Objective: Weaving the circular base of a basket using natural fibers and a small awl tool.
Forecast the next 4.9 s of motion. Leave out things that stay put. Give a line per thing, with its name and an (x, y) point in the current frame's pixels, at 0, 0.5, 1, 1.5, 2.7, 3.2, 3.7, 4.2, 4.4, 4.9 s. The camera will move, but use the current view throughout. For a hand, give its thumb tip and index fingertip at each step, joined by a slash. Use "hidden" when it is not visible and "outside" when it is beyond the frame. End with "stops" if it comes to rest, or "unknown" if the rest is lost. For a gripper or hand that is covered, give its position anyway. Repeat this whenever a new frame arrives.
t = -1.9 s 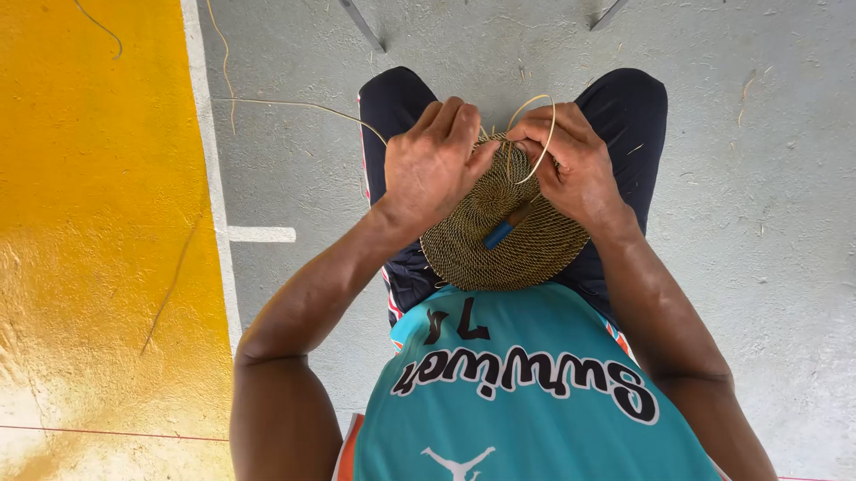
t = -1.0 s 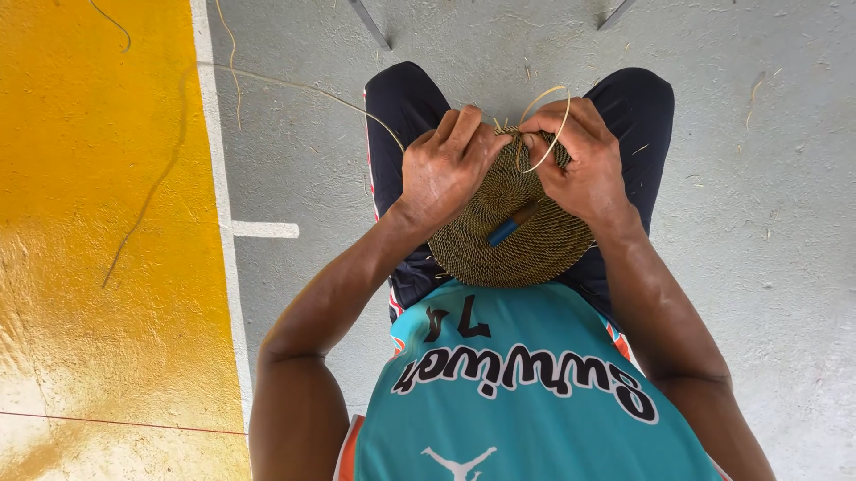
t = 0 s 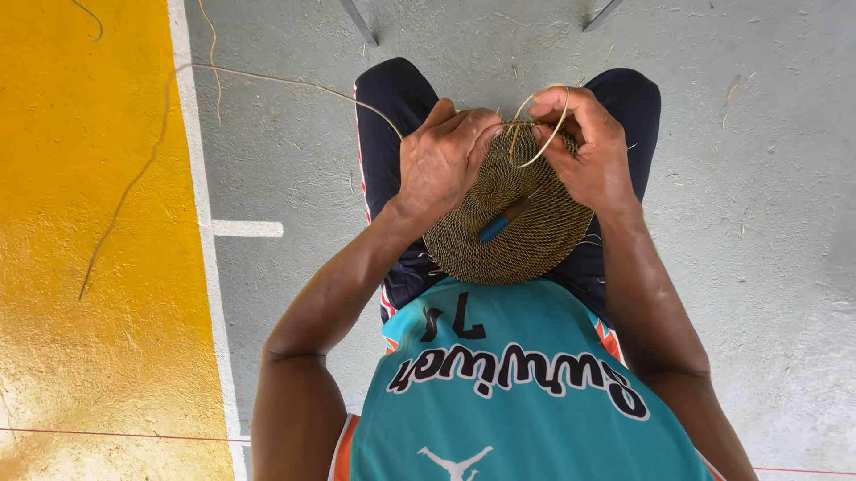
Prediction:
short pale weaving fiber: (566, 99) (571, 47) (552, 27) (516, 22) (560, 106) (562, 110) (563, 96) (549, 41) (531, 29) (511, 87)
long thin fiber strand: (190, 65) (193, 78) (211, 81) (216, 90) (198, 104) (197, 105) (195, 102) (196, 110) (189, 102) (197, 112)
left hand: (501, 130)/(493, 121) (497, 116)/(488, 115) (495, 123)/(519, 104) (493, 119)/(506, 103) (488, 117)/(486, 99) (492, 118)/(491, 106) (495, 123)/(492, 109) (487, 120)/(489, 112) (487, 118)/(487, 112) (488, 117)/(482, 109)
right hand: (533, 129)/(538, 102) (526, 113)/(529, 110) (521, 87)/(531, 83) (505, 122)/(512, 116) (517, 85)/(522, 77) (511, 102)/(511, 95) (511, 101)/(513, 105) (498, 136)/(504, 123) (501, 122)/(502, 118) (484, 158)/(485, 147)

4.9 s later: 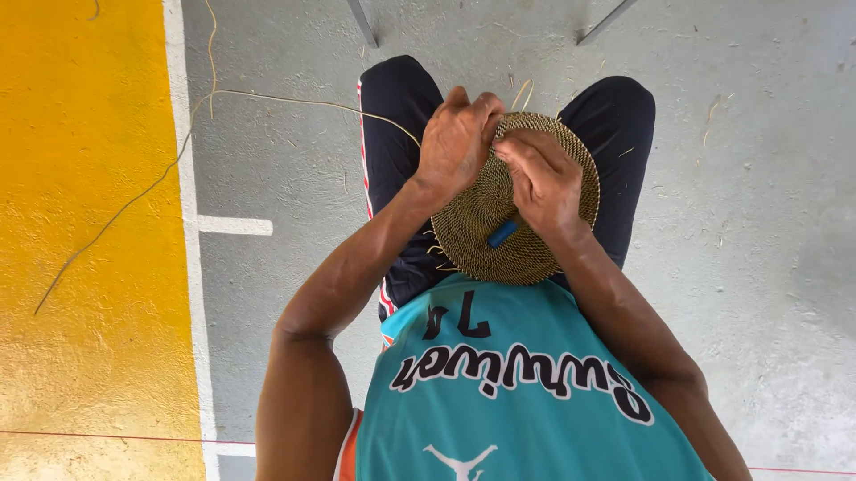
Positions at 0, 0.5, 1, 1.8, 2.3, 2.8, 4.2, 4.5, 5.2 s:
short pale weaving fiber: (528, 84) (558, 172) (587, 155) (555, 132) (551, 142) (511, 113) (519, 191) (540, 173) (560, 122)
long thin fiber strand: (211, 94) (227, 81) (235, 59) (222, 65) (185, 60) (169, 22) (249, 61) (228, 72) (217, 74)
left hand: (498, 116)/(493, 108) (500, 97)/(488, 93) (510, 137)/(518, 92) (509, 133)/(511, 102) (509, 137)/(490, 131) (491, 119)/(471, 109) (504, 120)/(487, 121) stops
right hand: (498, 152)/(501, 141) (577, 179)/(578, 169) (552, 107)/(559, 98) (531, 115)/(527, 109) (525, 132)/(535, 126) (519, 137)/(525, 131) (506, 263)/(512, 270) (595, 120)/(609, 104) (523, 96)/(529, 90)

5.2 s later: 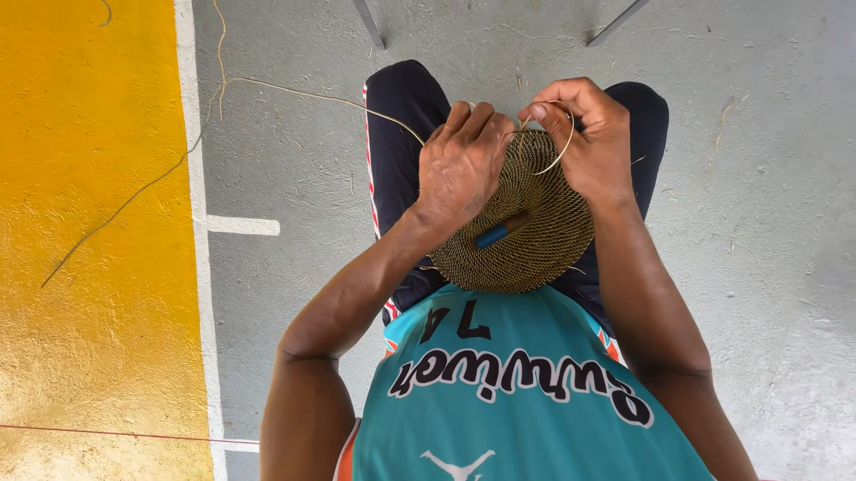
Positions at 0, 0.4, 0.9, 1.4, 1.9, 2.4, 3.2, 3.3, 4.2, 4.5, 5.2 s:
short pale weaving fiber: (571, 131) (574, 132) (562, 135) (565, 132) (571, 120) (561, 142) (561, 135) (560, 131) (541, 102) (551, 103) (527, 75)
long thin fiber strand: (221, 87) (219, 88) (220, 82) (220, 84) (215, 46) outside (211, 71) (248, 90) (213, 87) stops
left hand: (511, 135)/(500, 131) (512, 134)/(501, 131) (514, 137)/(503, 132) (513, 139)/(502, 135) (518, 125)/(505, 121) (521, 146)/(502, 135) (508, 144)/(503, 138) (506, 139)/(499, 137) (506, 127)/(501, 123) (507, 135)/(506, 126) (505, 133)/(524, 118)
right hand: (534, 105)/(539, 99) (534, 109)/(539, 103) (520, 127)/(527, 126) (524, 122)/(524, 124) (533, 131)/(540, 120) (528, 147)/(536, 138) (535, 145)/(541, 138) (534, 150)/(542, 136) (522, 172)/(555, 152) (533, 130)/(539, 125) (534, 94)/(542, 91)

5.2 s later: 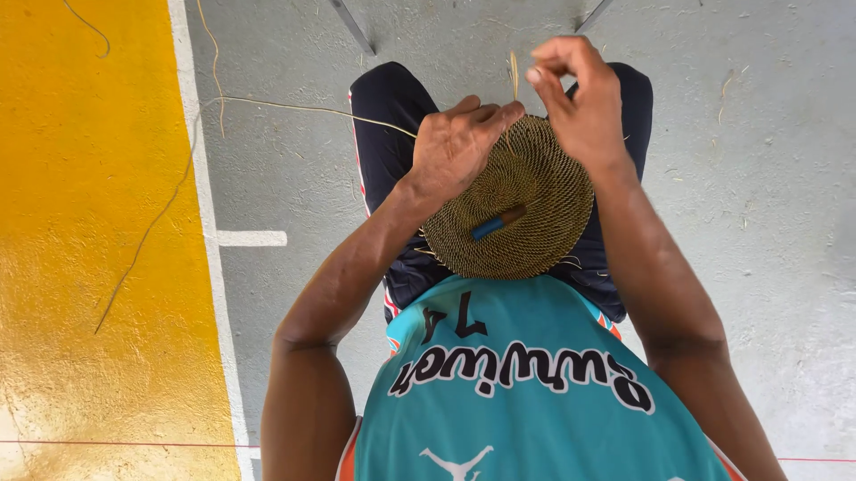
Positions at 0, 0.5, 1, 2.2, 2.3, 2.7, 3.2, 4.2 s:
short pale weaving fiber: (514, 67) (509, 87) (524, 159) (556, 116) (559, 114) (553, 108) (542, 80) (500, 45)
long thin fiber strand: (210, 102) (211, 112) (213, 140) (219, 126) stops
left hand: (497, 126)/(514, 109) (492, 131)/(515, 104) (488, 129)/(500, 113) (491, 119)/(497, 89) (493, 118)/(498, 86) (492, 122)/(498, 96) (496, 128)/(497, 112) (497, 123)/(506, 99)
right hand: (522, 84)/(530, 81) (542, 142)/(539, 145) (557, 177)/(555, 179) (514, 97)/(516, 91) (511, 97)/(513, 94) (506, 102)/(509, 104) (518, 133)/(519, 129) (509, 125)/(510, 116)

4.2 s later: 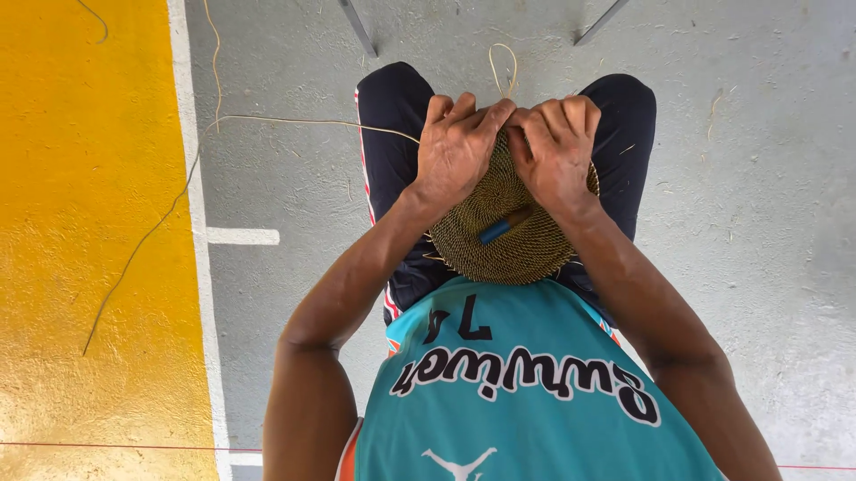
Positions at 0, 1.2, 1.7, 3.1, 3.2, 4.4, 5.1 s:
short pale weaving fiber: (502, 47) (510, 174) (517, 115) (568, 121) (559, 121) (562, 97) (528, 67)
long thin fiber strand: (214, 122) (222, 136) (213, 136) (242, 106) (242, 101) (232, 106) (220, 99)
left hand: (497, 125)/(507, 101) (485, 124)/(494, 106) (478, 125)/(481, 110) (500, 133)/(500, 119) (500, 136)/(502, 116) (502, 134)/(508, 113) (497, 133)/(520, 108)
right hand: (508, 127)/(510, 118) (527, 184)/(517, 183) (517, 84)/(510, 74) (532, 115)/(532, 119) (531, 118)/(531, 122) (533, 130)/(541, 123) (531, 139)/(536, 131)

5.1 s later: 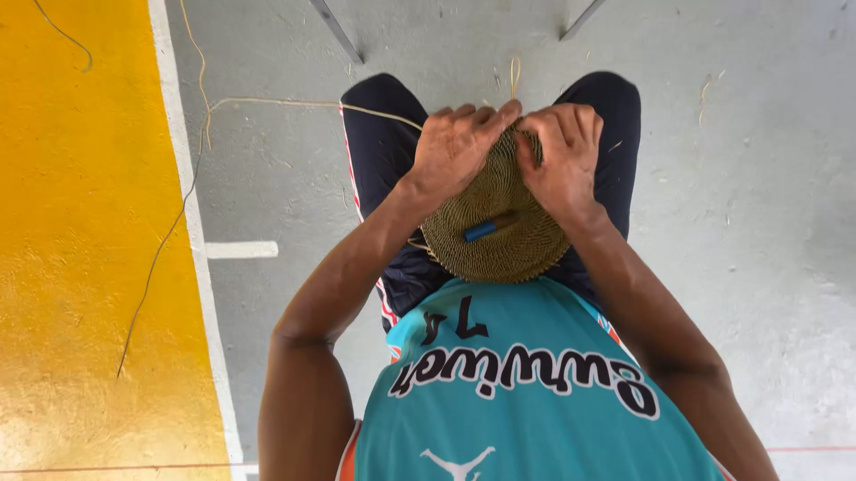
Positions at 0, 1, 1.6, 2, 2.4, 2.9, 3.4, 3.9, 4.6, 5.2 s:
short pale weaving fiber: (515, 61) (526, 154) (512, 118) (536, 112) (534, 109) (536, 109) (526, 108) (519, 75) (510, 76) (507, 71)
long thin fiber strand: (214, 106) (212, 114) (212, 116) (208, 121) (207, 124) (208, 125) (207, 125) (205, 128) (200, 135) (207, 143)
left hand: (488, 128)/(510, 103) (485, 120)/(488, 109) (482, 119)/(476, 113) (482, 124)/(478, 110) (481, 124)/(479, 109) (481, 130)/(480, 109) (484, 128)/(480, 112) (479, 122)/(475, 115) (468, 125)/(470, 102) (478, 122)/(471, 111)
right hand: (522, 132)/(526, 124) (564, 168)/(544, 162) (514, 96)/(507, 82) (504, 99)/(501, 99) (502, 103)/(500, 106) (500, 110)/(499, 111) (498, 113)/(498, 115) (501, 140)/(503, 124) (492, 158)/(492, 145) (491, 125)/(494, 116)

